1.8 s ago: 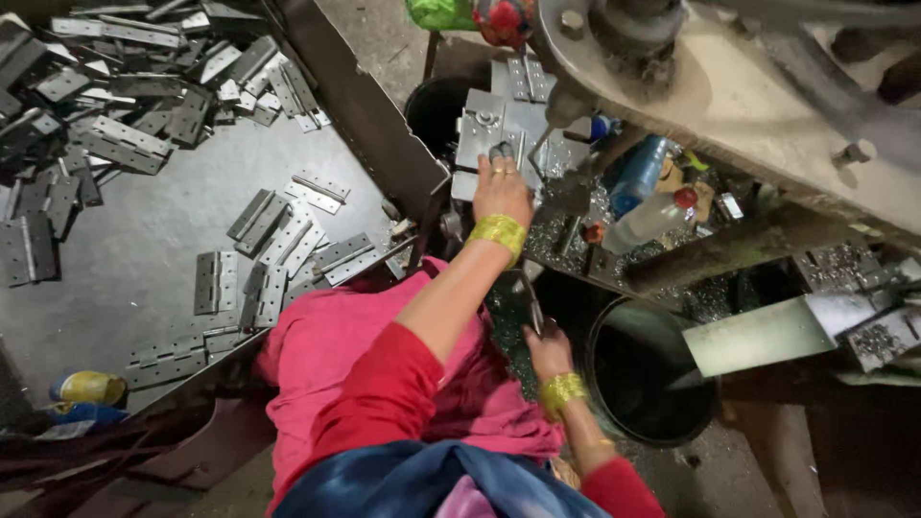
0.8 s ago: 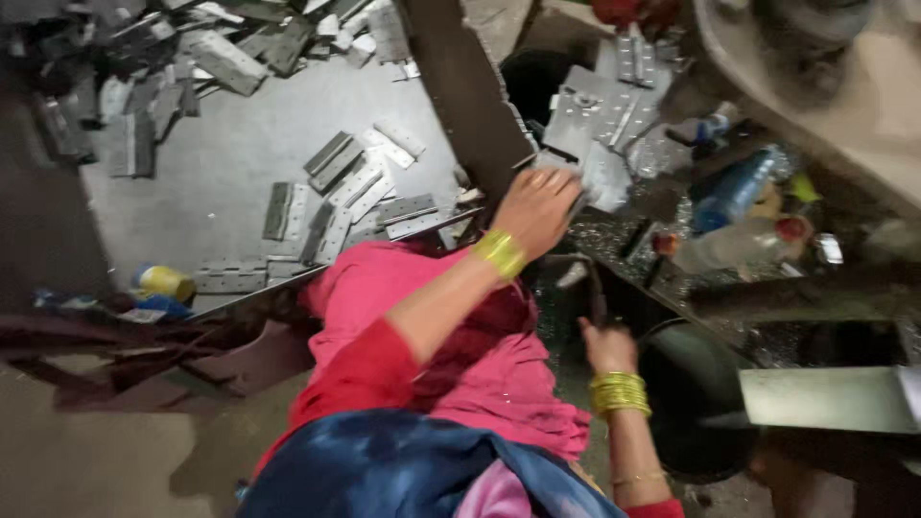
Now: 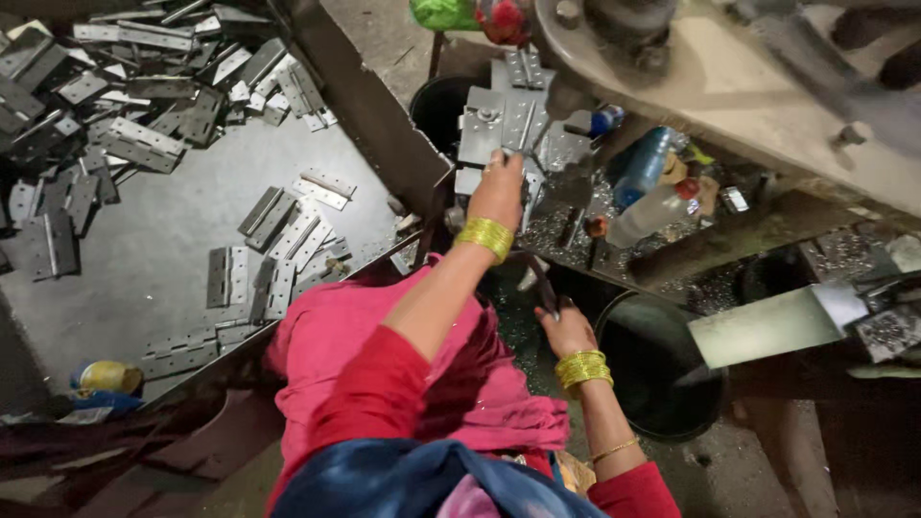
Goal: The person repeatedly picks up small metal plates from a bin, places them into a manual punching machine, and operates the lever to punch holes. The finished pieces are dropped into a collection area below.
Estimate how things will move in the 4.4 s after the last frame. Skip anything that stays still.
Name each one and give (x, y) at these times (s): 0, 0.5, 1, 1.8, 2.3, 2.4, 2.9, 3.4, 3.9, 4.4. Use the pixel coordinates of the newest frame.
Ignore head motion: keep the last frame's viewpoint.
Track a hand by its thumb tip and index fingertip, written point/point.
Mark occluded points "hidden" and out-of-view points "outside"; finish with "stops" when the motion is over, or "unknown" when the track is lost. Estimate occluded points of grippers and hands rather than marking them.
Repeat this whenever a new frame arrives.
bent metal machine lever: (544, 285) (550, 269) (551, 275) (554, 272) (545, 292) (541, 297) (544, 253) (545, 253) (551, 257) (543, 293)
steel hinge plate: (527, 184) (521, 145) (518, 140) (520, 132) (521, 126) (521, 119) (530, 73) (530, 73) hidden hidden
steel hinge plate: hidden hidden hidden hidden hidden hidden (518, 189) (523, 192) (527, 176) (516, 167)
left hand: (508, 182)/(514, 161) (531, 189)/(515, 181) (518, 189)/(509, 178) (520, 176)/(513, 170) (521, 156)/(514, 138) (524, 155)/(519, 143) (527, 209)/(533, 199) (520, 212)/(514, 207) (529, 200)/(517, 198) (520, 196)/(512, 188)
right hand: (538, 311)/(555, 307) (543, 290)/(567, 292) (538, 309)/(554, 317) (541, 310)/(559, 317) (538, 312)/(556, 311) (533, 313)/(553, 306) (558, 258)/(588, 250) (540, 270)/(561, 272) (542, 269)/(565, 277) (540, 311)/(552, 292)

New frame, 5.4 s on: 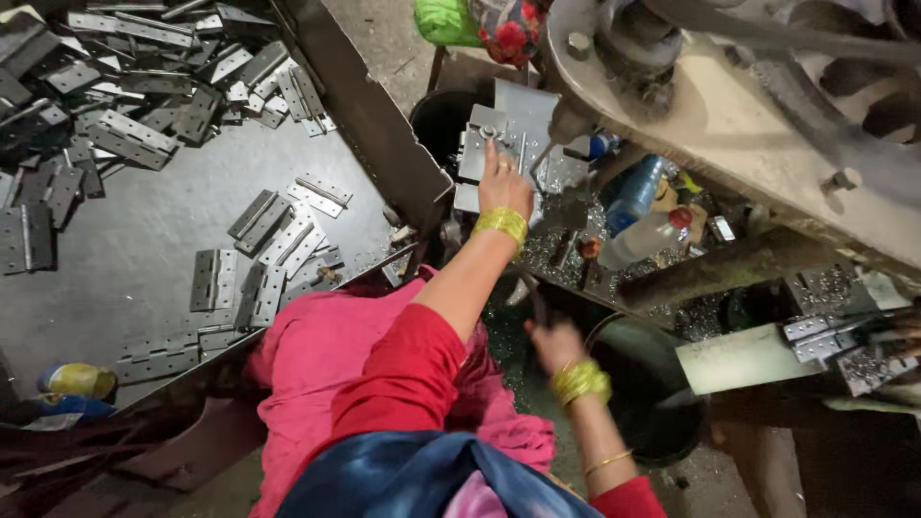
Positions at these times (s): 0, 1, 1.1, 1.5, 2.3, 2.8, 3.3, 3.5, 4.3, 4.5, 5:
bent metal machine lever: (537, 302) (542, 298) (538, 303) (531, 309) (528, 315) (526, 320) (533, 311) (528, 312) (529, 312) (537, 302) (537, 290)
steel hinge plate: (286, 237) (285, 234) (283, 228) (461, 251) (522, 181) (517, 179) (516, 177) (517, 169) (519, 156) (518, 152) (527, 96)
left hand: (519, 186)/(510, 180) (307, 245)/(289, 235) (297, 240)/(284, 228) (440, 243)/(440, 237) (524, 208)/(507, 192) (514, 219)/(503, 213) (515, 209)/(508, 198) (516, 207)/(506, 200) (515, 192)/(508, 182) (518, 189)/(511, 177) (505, 213)/(503, 192)
right hand: (529, 324)/(545, 321) (531, 333)/(552, 335) (533, 332)/(553, 334) (523, 333)/(541, 327) (521, 330)/(537, 325) (524, 333)/(535, 332) (524, 331)/(538, 329) (526, 325)/(539, 324) (522, 330)/(534, 318) (524, 333)/(539, 332) (541, 312)/(561, 308)

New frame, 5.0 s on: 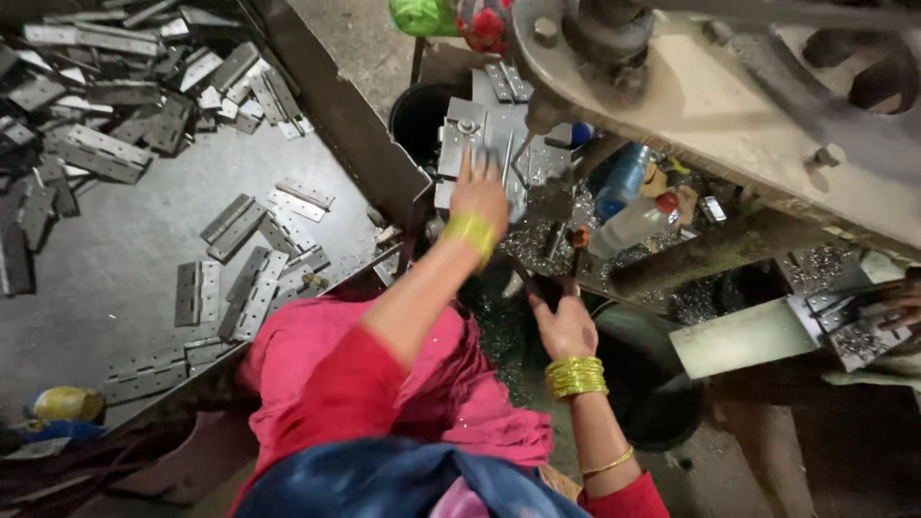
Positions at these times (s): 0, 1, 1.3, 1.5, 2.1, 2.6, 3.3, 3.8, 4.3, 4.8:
bent metal machine lever: (528, 281) (533, 275) (522, 310) (532, 279) (525, 304) (534, 297) (537, 287) (524, 296) stops
steel hinge plate: hidden (503, 173) (496, 173) (503, 160) (491, 148) (507, 147) (504, 133) stops
steel hinge plate: (253, 294) (253, 294) (253, 294) (253, 294) (253, 294) (253, 294) (251, 265) (410, 240) (501, 193) (501, 176)
left hand: (490, 205)/(488, 183) (520, 205)/(505, 195) (501, 203)/(492, 198) (509, 199)/(499, 192) (504, 184)/(497, 173) (485, 202)/(484, 192) (270, 263)/(264, 251) (386, 226)/(396, 216) (502, 237)/(492, 224) (510, 204)/(494, 195)
right hand: (533, 303)/(553, 298) (527, 301)/(543, 292) (517, 321)/(534, 321) (522, 318)/(539, 320) (520, 318)/(538, 315) (521, 324)/(536, 327) (528, 318)/(549, 317) (518, 319)/(535, 315) stops

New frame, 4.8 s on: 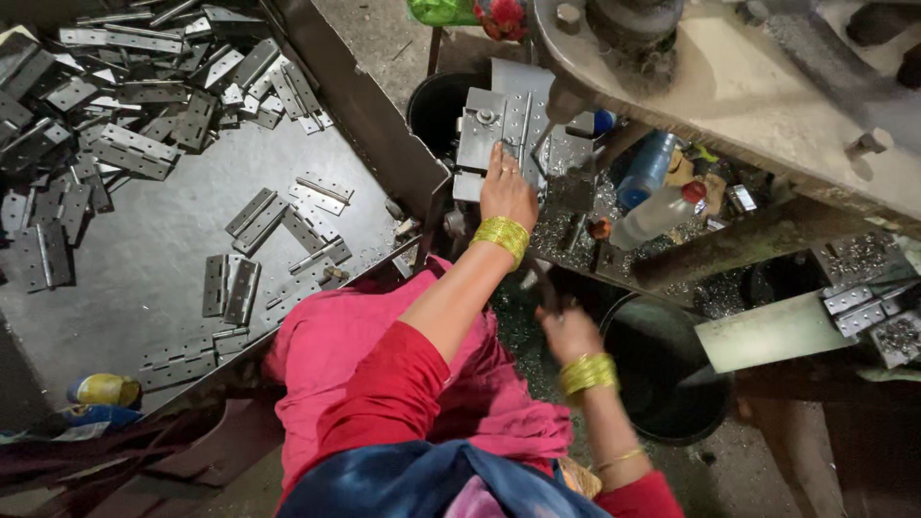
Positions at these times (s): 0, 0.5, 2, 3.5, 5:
steel hinge plate: (521, 165) (521, 167) (522, 141) hidden hidden
steel hinge plate: hidden hidden hidden (568, 156) (517, 164)
left hand: (530, 195)/(513, 185) (522, 200)/(509, 191) (519, 170)/(511, 154) (550, 183)/(558, 169) (528, 187)/(515, 175)
right hand: (538, 308)/(558, 307) (540, 312)/(555, 311) (542, 308)/(559, 302) (542, 296)/(557, 282) (542, 313)/(558, 299)

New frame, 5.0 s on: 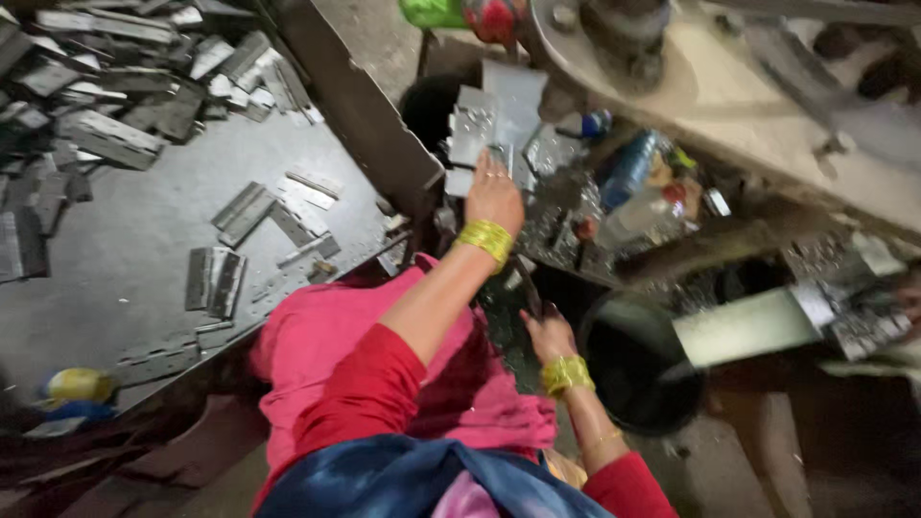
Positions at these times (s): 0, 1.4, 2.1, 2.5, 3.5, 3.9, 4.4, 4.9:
bent metal machine lever: (531, 292) (540, 278) (545, 293) (548, 290) (538, 266) (535, 283) (536, 278) (527, 295)
steel hinge plate: (507, 163) (509, 128) (514, 111) stops
shiny steel hinge plate: (308, 190) (308, 190) (315, 188) (359, 216) (510, 165) (511, 164) (513, 152) (513, 148)
left hand: (516, 186)/(503, 175) (513, 167)/(504, 154) (339, 200)/(297, 176) (383, 229)/(359, 217) (514, 196)/(500, 190) (510, 199)/(500, 190) (518, 192)/(503, 182) (514, 181)/(500, 168)
right hand: (528, 310)/(543, 297) (528, 314)/(542, 310) (538, 320)/(559, 317) (543, 320)/(560, 326) (527, 295)/(548, 293) (526, 312)/(538, 303) stops

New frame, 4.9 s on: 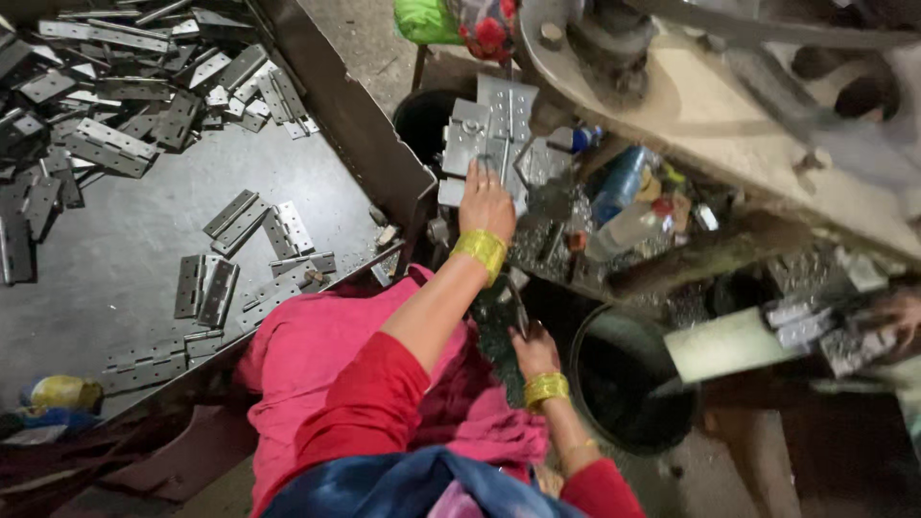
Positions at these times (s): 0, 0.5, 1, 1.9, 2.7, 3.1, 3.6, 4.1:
bent metal machine lever: (518, 307) (520, 305) (527, 292) (525, 273) (524, 295) (525, 293) (522, 309) (527, 258)
shiny steel hinge plate: (504, 161) (494, 145) (499, 132) hidden hidden hidden hidden hidden
steel hinge plate: hidden hidden hidden (501, 204) (501, 160) (500, 148) (506, 137) (504, 134)
dark steel hinge plate: (217, 292) (217, 292) (217, 292) (217, 292) (217, 292) (217, 292) (217, 292) (208, 275)
left hand: (505, 194)/(492, 181) (499, 181)/(493, 169) (500, 173)/(496, 159) (499, 229)/(491, 223) (509, 200)/(493, 186) (503, 178)/(493, 166) (511, 179)/(501, 160) (261, 247)/(249, 245)
right hand: (518, 317)/(534, 315) (518, 323)/(534, 329) (525, 324)/(538, 323) (513, 297)/(533, 282) (518, 318)/(534, 324) (520, 320)/(535, 324) (522, 327)/(532, 325) (536, 294)/(559, 297)

